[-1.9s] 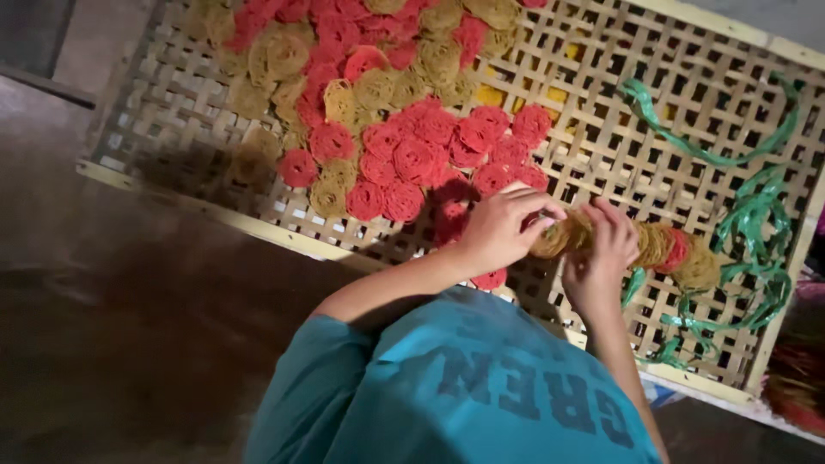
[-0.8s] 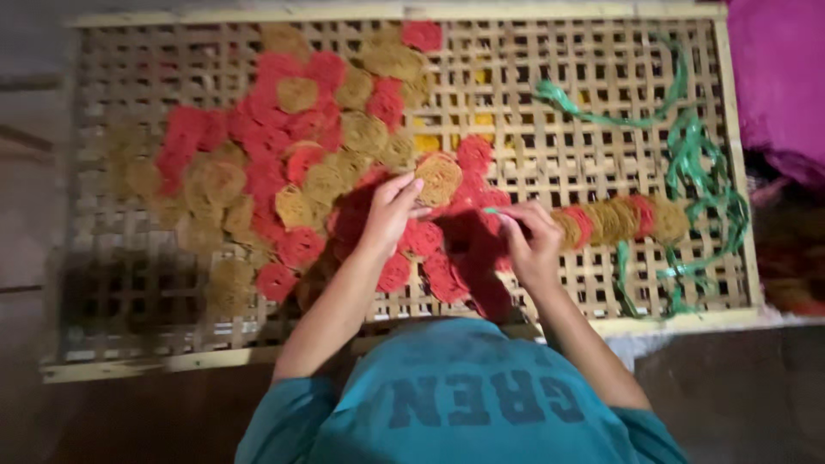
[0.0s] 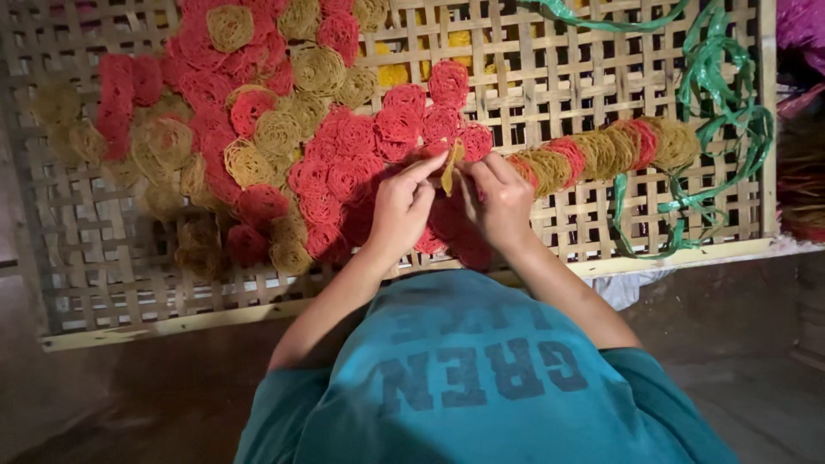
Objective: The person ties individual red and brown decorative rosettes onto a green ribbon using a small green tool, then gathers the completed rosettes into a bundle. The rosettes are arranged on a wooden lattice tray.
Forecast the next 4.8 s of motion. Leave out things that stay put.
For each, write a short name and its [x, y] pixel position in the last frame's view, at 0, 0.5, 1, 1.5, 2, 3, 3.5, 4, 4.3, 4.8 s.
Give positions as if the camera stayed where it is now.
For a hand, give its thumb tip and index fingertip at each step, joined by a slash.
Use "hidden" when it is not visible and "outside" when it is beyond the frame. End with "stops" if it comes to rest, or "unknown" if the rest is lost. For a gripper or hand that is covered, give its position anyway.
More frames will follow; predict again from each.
green ribbon strung with red and brown rosettes: [590, 156] [579, 167] [577, 170] [604, 166] [602, 164] [571, 177] [581, 172] [579, 170] [586, 172] [587, 168]
brown rosette: [451, 168] [499, 198] hidden hidden hidden hidden hidden hidden hidden hidden
brown rosette: hidden hidden hidden [431, 147] [462, 174] [444, 206] [444, 206] [429, 180] [418, 184] [435, 187]
left hand: [432, 179]/[443, 149] [483, 192]/[492, 176] [296, 87]/[296, 45] [412, 150]/[416, 129] [445, 179]/[451, 156] [454, 175]/[460, 165] [426, 214]/[432, 199] [427, 207]/[432, 194] [408, 178]/[406, 163] [419, 183]/[420, 169]
right hand: [462, 172]/[464, 168] [536, 195]/[538, 160] [514, 179]/[504, 181] [477, 180]/[482, 177] [475, 176]/[481, 173] [531, 183]/[522, 168] [469, 187]/[467, 186] [451, 219]/[453, 188] [460, 203]/[464, 198] [457, 194]/[464, 191]

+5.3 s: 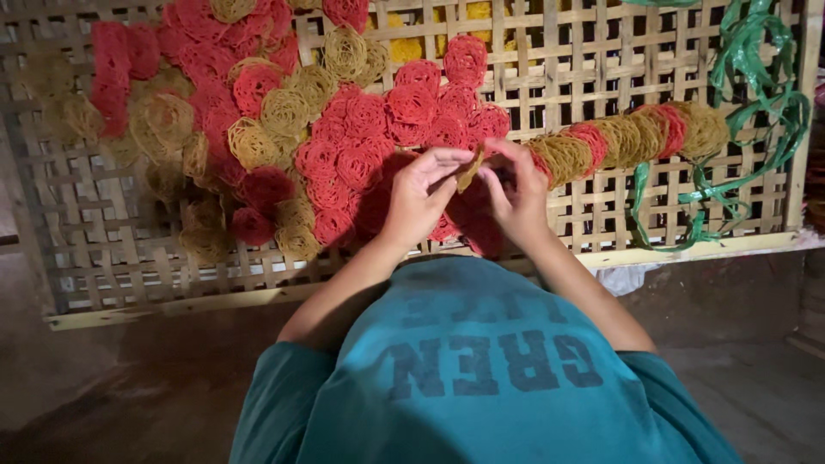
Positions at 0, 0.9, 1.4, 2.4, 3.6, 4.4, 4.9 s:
green ribbon strung with red and brown rosettes: [614, 142] [613, 141] [618, 141] [600, 153] [618, 146] [618, 145] [584, 160]
brown rosette: [346, 52] [319, 40] [454, 139] [495, 189] hidden hidden hidden
brown rosette: [371, 61] [371, 61] [371, 61] [371, 61] [466, 151] [475, 161] [489, 198]
left hand: [456, 177]/[463, 158] [334, 44]/[313, 20] [430, 137]/[440, 128] [494, 178]/[505, 167] [462, 151]/[466, 133] [457, 164]/[469, 145] [482, 195]/[492, 179]
right hand: [480, 166]/[489, 151] [500, 161]/[494, 157] [480, 161]/[480, 150] [515, 175]/[509, 167] [482, 167]/[488, 157] [484, 164]/[493, 162] [511, 197]/[505, 173]

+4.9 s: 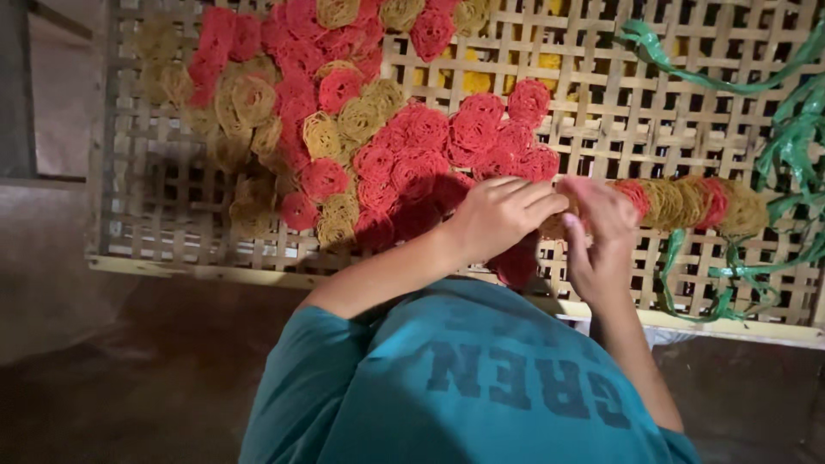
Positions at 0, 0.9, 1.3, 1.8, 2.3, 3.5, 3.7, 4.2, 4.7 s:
green ribbon strung with red and brown rosettes: [655, 204] [677, 196] [681, 197] [679, 198] [644, 206] [664, 206] [666, 204] [671, 211] [649, 211]
brown rosette: [360, 120] [486, 156] [524, 177] [536, 184] [580, 206] hidden hidden hidden hidden
brown rosette: [250, 99] [250, 99] [250, 99] [250, 99] [250, 99] [492, 167] [510, 176] [530, 198] [557, 209]
left hand: [544, 216]/[558, 203] [469, 159]/[481, 142] [514, 189]/[521, 166] [523, 201]/[539, 168] [547, 211]/[556, 201] [474, 174]/[491, 151] [496, 185]/[508, 159] [518, 200]/[537, 187] [553, 220]/[567, 212]
right hand: [571, 225]/[571, 200] [549, 200]/[551, 193] [547, 201]/[556, 195] [538, 201]/[548, 192] [577, 219]/[585, 200] [539, 210]/[544, 207] [534, 207]/[542, 205] [539, 206]/[561, 199] [549, 225]/[551, 217]

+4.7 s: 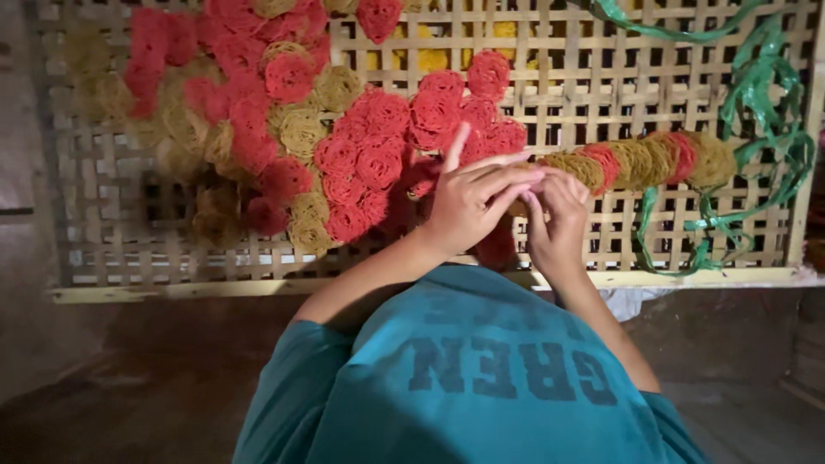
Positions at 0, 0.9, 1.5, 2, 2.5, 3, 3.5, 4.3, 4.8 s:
green ribbon strung with red and brown rosettes: [621, 164] [632, 157] [642, 157] [645, 160] [643, 158] [643, 155] [630, 159] [632, 165] [632, 166]
red rosette: [380, 164] [391, 140] [461, 157] [478, 162] [492, 162] [496, 173] [514, 186] hidden hidden
red rosette: hidden hidden hidden hidden hidden hidden hidden [478, 132] [486, 154]
left hand: [527, 185]/[539, 175] [407, 163]/[397, 117] [452, 138]/[457, 126] [477, 155]/[484, 136] [489, 182]/[493, 148] [477, 184]/[499, 170] [502, 183]/[508, 180] [463, 143]/[474, 132] [474, 162]/[477, 143]
right hand: [525, 191]/[526, 183] [515, 184]/[518, 184] [502, 185]/[506, 183] [496, 179]/[508, 180] [500, 177]/[509, 179] [502, 181]/[513, 182] [542, 192]/[548, 162] [515, 177]/[516, 179] [508, 170]/[513, 175]

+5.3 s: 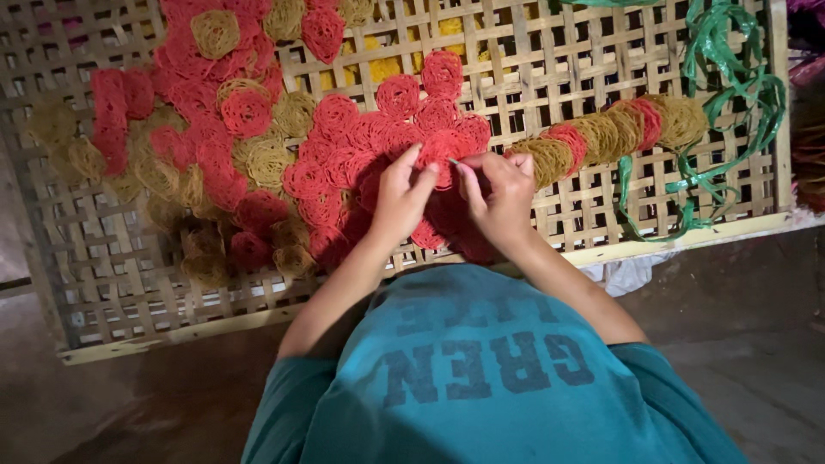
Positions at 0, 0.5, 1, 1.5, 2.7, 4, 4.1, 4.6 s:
red rosette: hidden hidden hidden hidden [362, 129] [454, 159] [454, 159] [465, 166]
left hand: [438, 165]/[439, 151] [441, 156]/[439, 137] [440, 160]/[439, 132] [438, 186]/[459, 149] [355, 120]/[363, 102] [435, 169]/[449, 140] [435, 168]/[451, 141] [441, 180]/[448, 162]
right hand: [461, 166]/[465, 168] [464, 172]/[467, 176] [461, 166]/[467, 170] [463, 166]/[471, 173] [477, 180]/[472, 174] [465, 173]/[471, 176] stops

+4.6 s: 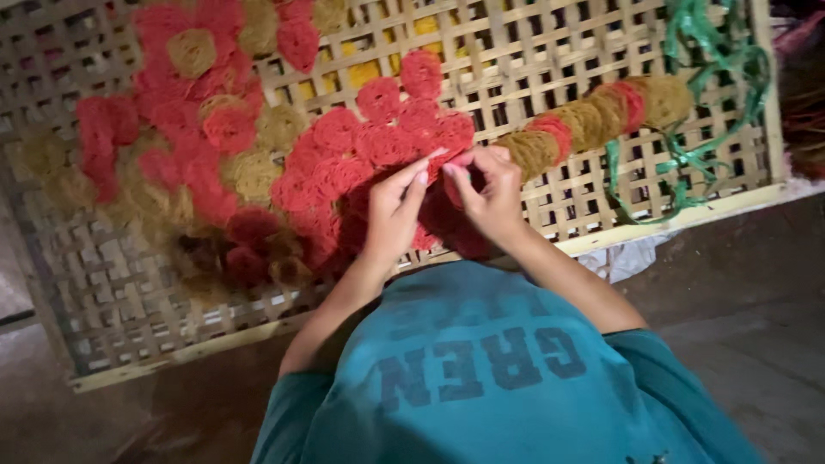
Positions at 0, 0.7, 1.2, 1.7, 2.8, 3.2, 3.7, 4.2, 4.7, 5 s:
green ribbon strung with red and brown rosettes: [571, 130] [570, 130] [573, 141] [577, 117] [558, 105] [538, 106] [567, 98] [657, 93] [690, 95] [626, 116]
red rosette: [446, 160] [436, 175] [453, 177] hidden hidden hidden hidden hidden hidden hidden
left hand: [424, 175]/[430, 157] [420, 177]/[427, 164] [441, 179]/[437, 174] [436, 172]/[426, 132] [429, 194]/[423, 181] [420, 189]/[418, 191] [412, 186]/[410, 178] [575, 65]/[572, 75] [581, 48]/[575, 64] [446, 142]/[451, 143]
right hand: [449, 166]/[455, 170] [447, 177]/[450, 176] [466, 184]/[460, 156] [450, 167]/[450, 157] [699, 90]/[711, 86] [686, 129]/[706, 121] [779, 67]/[788, 70] [814, 33]/[811, 40] [800, 50]/[803, 56] [781, 57]/[782, 62]

